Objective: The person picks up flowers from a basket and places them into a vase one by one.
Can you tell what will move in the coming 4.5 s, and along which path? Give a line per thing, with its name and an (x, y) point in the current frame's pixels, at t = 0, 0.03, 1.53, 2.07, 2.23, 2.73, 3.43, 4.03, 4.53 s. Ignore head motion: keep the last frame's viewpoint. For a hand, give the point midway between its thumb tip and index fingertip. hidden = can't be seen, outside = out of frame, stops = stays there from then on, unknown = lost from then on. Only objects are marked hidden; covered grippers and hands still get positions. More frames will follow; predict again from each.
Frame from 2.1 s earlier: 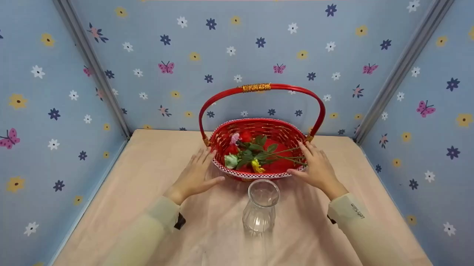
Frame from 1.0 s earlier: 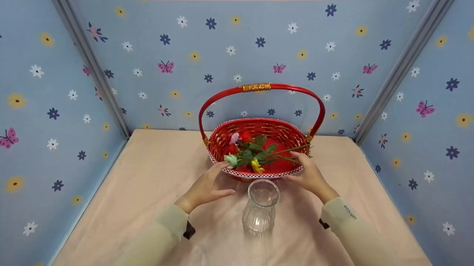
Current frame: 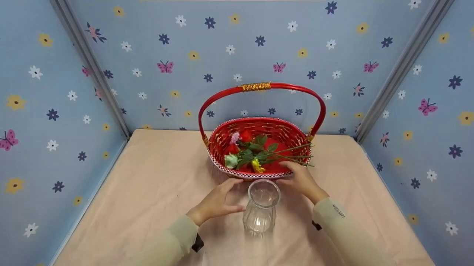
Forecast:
clear glass vase: (261, 208) (261, 208) (260, 208) (260, 207) (260, 208) (257, 207) (242, 204) (234, 204) (228, 204)
left hand: (239, 191) (240, 191) (253, 207) (254, 206) (255, 206) (251, 205) (236, 200) (227, 199) (222, 200)

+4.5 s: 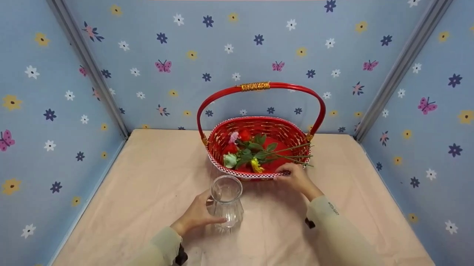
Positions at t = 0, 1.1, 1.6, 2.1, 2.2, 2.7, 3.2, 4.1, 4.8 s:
right hand: (270, 172) (269, 172) (270, 172) (269, 172) (270, 172) (267, 177) (268, 181) (269, 163) (280, 162)

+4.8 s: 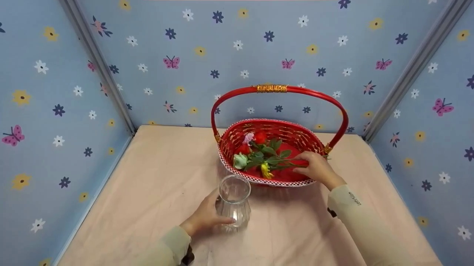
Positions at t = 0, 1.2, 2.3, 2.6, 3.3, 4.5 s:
yellow carnation: (267, 170) (269, 163) (264, 157) (260, 152) (261, 135) (251, 111)
right hand: (288, 162) (291, 162) (288, 160) (283, 161) (270, 165) (246, 147)

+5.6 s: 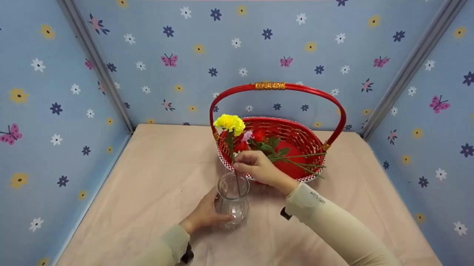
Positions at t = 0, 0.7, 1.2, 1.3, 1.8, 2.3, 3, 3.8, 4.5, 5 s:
yellow carnation: (230, 128) (216, 146) (218, 168) stops
right hand: (228, 162) (224, 175) (225, 177) (226, 176) (234, 170) (247, 167) (265, 164) (278, 161) (285, 150) (288, 145)

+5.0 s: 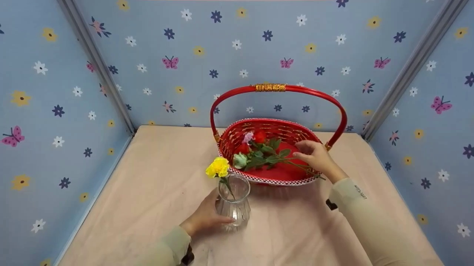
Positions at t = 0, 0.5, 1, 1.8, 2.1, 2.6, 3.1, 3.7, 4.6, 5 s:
pale green rose: (241, 160) (241, 160) (241, 160) (243, 162) (243, 163) (241, 162) (238, 153) (235, 145) (228, 139) (225, 133)
right hand: (289, 147) (287, 151) (288, 154) (288, 158) (288, 159) (288, 158) (288, 155) (287, 155) (283, 156) (279, 157)

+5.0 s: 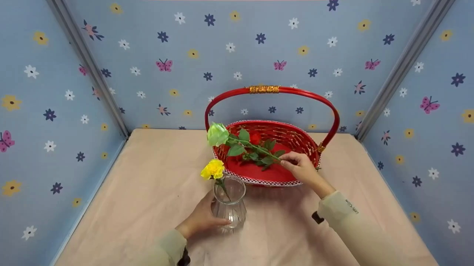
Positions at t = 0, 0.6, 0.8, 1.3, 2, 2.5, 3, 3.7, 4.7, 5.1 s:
pale green rose: (220, 135) (219, 122) (215, 123) (213, 106) (228, 73) (235, 64) (228, 82) (222, 104) (215, 129) (235, 130)
right hand: (274, 158) (268, 161) (263, 165) (254, 165) (242, 152) (235, 149) (232, 160) (226, 174) (225, 177) (231, 175)

